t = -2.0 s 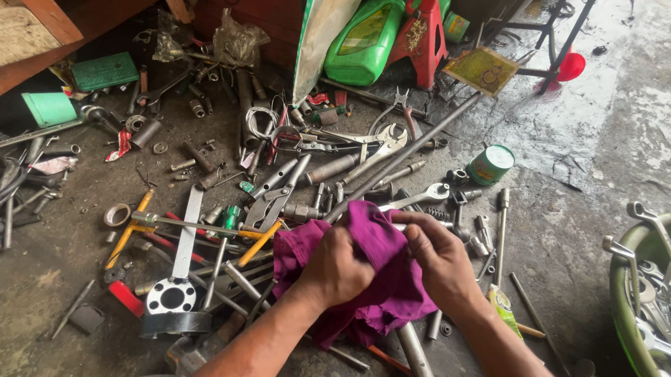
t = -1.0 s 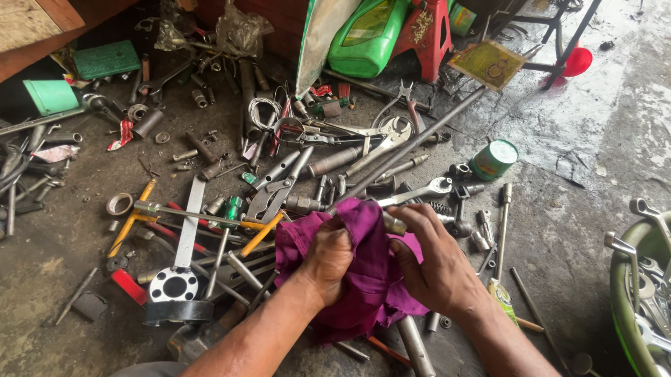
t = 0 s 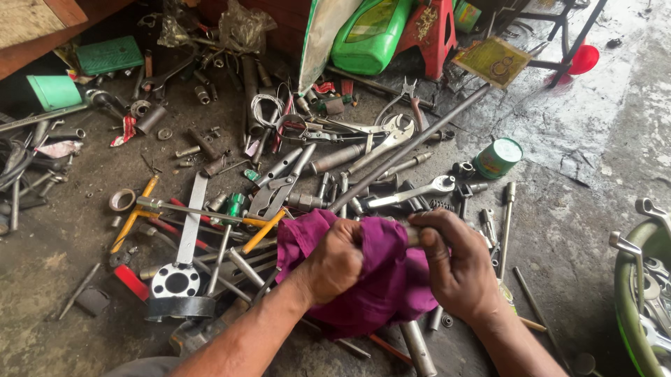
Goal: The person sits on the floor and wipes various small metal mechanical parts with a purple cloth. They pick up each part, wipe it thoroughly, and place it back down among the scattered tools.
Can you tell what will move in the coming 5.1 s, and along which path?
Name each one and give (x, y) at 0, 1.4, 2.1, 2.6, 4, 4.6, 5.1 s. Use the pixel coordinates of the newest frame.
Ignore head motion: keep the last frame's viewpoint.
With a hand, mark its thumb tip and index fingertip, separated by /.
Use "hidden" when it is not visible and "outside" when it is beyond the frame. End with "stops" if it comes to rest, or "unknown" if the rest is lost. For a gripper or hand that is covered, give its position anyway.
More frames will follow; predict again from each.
purple cloth: (372, 278) (369, 272) (359, 296) (366, 286) (387, 282) (385, 293) (391, 287)
steel socket: (414, 235) (445, 237) (396, 256) (408, 248) (439, 232) (422, 237) (424, 228)
left hand: (382, 246)/(402, 257) (380, 242)/(377, 239) (390, 255)/(398, 241) (384, 257)/(402, 238) (398, 258)/(395, 255) (391, 257)/(394, 251) (384, 235)/(387, 241)
right hand: (423, 232)/(414, 222) (456, 201)/(453, 251) (410, 233)/(398, 273) (417, 259)/(412, 246) (467, 218)/(436, 224) (440, 242)/(422, 232) (425, 237)/(424, 222)

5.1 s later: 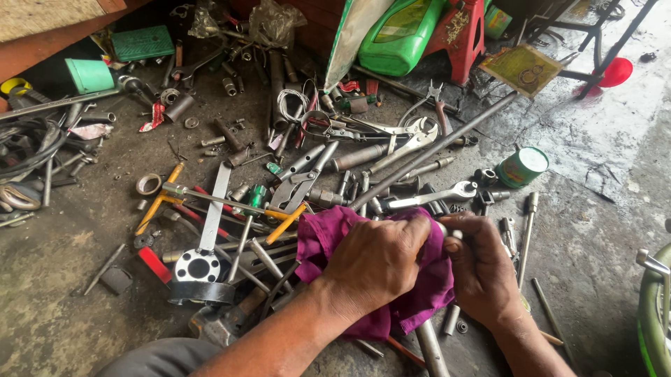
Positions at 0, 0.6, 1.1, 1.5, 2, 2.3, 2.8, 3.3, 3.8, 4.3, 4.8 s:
purple cloth: (414, 288) (421, 276) (407, 279) (404, 264) (399, 269) (402, 274) (405, 278) (333, 214) (290, 234) (199, 183) (130, 246)
steel socket: (449, 232) (465, 233) (465, 226) (441, 231) (453, 222) (443, 225) (455, 251) hidden hidden hidden hidden
left hand: (409, 237)/(412, 242) (420, 259)/(441, 246) (420, 247)/(432, 256) (425, 245)/(433, 228) (417, 235)/(422, 220) (424, 237)/(428, 238) (395, 255)/(371, 273) (306, 192)/(319, 173) (190, 141)/(201, 124) (110, 136)/(123, 120) (39, 143)/(54, 127)
right hand: (450, 241)/(449, 226) (465, 253)/(463, 232) (472, 229)/(457, 220) (438, 249)/(447, 233) (461, 240)/(463, 203) (439, 246)/(452, 222) (469, 236)/(454, 263) outside (466, 265)/(458, 249) (424, 277)/(419, 258) (454, 262)/(460, 245)

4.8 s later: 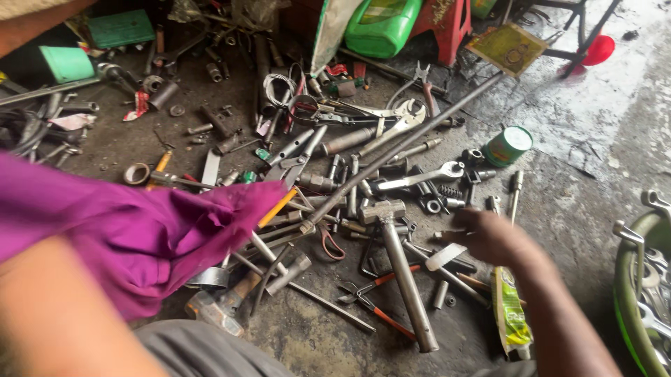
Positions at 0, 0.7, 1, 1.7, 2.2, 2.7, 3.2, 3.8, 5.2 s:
purple cloth: (121, 230) (56, 190) (40, 173) (16, 222) (30, 206) (150, 166) (228, 232) (263, 237) (262, 234)
chrome socket: hidden hidden hidden hidden hidden hidden (430, 190) (413, 228) (418, 225)
metal-handled hammer: (402, 272) (451, 235) (522, 278) stops
flat steel strip: (446, 256) (417, 254) (389, 252) stops
left hand: (18, 127)/(33, 111) outside outside outside outside (152, 102)/(152, 89) (370, 179)/(378, 166) (383, 245)/(393, 238) (400, 236)/(395, 246)
right hand: (442, 238)/(447, 222) (386, 239)/(394, 196) (235, 215)/(229, 192) (305, 210)/(299, 193) (371, 174)/(371, 162) (369, 184)/(394, 145) (440, 196)/(428, 176) (421, 201)/(406, 218) (425, 193)/(401, 214)

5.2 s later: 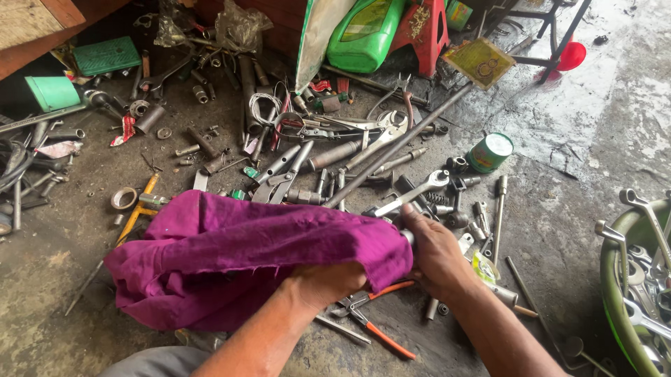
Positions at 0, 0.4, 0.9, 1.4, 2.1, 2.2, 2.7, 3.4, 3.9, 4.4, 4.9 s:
purple cloth: (252, 254) (240, 256) (243, 253) (240, 257) (238, 257) (244, 262) (275, 278) (253, 256) (244, 264) (253, 264) (243, 249)
chrome socket: (406, 238) (448, 215) (404, 222) (394, 227) (393, 224) (395, 218) (369, 223) (406, 218) (402, 228) (400, 228) (435, 193)
left hand: (389, 249)/(385, 260) (382, 230)/(382, 239) (385, 243)/(386, 231) (368, 239)/(374, 242) (376, 243)/(376, 226) (372, 237)/(375, 230) (386, 258)/(393, 253) (383, 239)/(393, 238) (371, 233)/(386, 235) (364, 238)/(374, 235) (334, 214)/(345, 210)
right hand: (411, 205)/(389, 227) (471, 178)/(441, 200) (415, 214)/(397, 217) (401, 236)/(393, 212) (393, 237)/(401, 205) (400, 221)/(392, 201) (388, 223)/(386, 215) (421, 209)/(399, 210) (407, 238)/(407, 225) (402, 220)/(395, 221) (437, 208)/(440, 188)

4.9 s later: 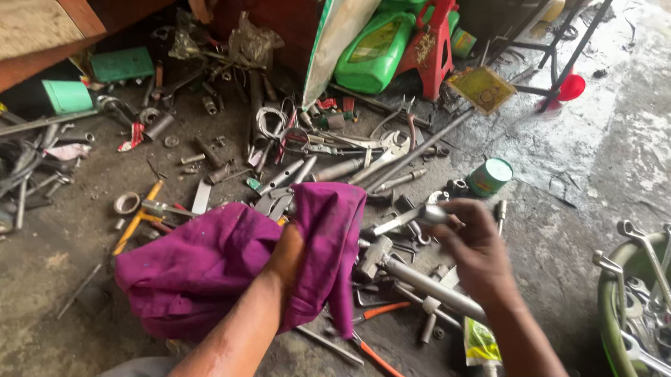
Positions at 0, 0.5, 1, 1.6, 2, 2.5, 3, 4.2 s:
purple cloth: (241, 262) (249, 243) (253, 262) (260, 268) (256, 273) (244, 271) (256, 270) (236, 268)
chrome socket: (433, 215) (430, 225) (419, 226) (406, 254) (397, 245) (438, 256) (415, 225) (435, 235)
left hand: (333, 230)/(344, 227) (348, 243)/(357, 237) (365, 257)/(369, 250) (383, 276)/(388, 265) (379, 270)/(387, 268) (362, 239)/(368, 237) (397, 246)/(392, 232) (324, 201)/(325, 196)
right hand: (435, 229)/(438, 210) (440, 237)/(432, 208) (429, 240)/(421, 214) (420, 235)/(399, 250) (400, 261)/(407, 247) (440, 231)/(426, 253) (411, 240)/(414, 222) (452, 214)/(433, 232)

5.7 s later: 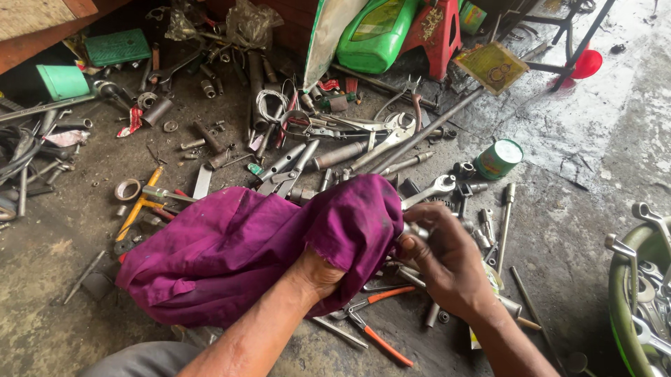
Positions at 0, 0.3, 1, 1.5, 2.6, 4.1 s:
chrome socket: (413, 230) (427, 215) (396, 233) (405, 251) (417, 231) (454, 216)
left hand: (382, 234)/(378, 201) (365, 211)/(360, 186) (361, 218)/(362, 195) (344, 203)/(347, 186) (373, 224)/(379, 214) (364, 229)/(377, 222)
right hand: (408, 237)/(404, 222) (432, 225)/(428, 206) (391, 247)/(391, 224) (414, 218)/(396, 251) (439, 219)/(414, 228) (469, 194)/(450, 203)

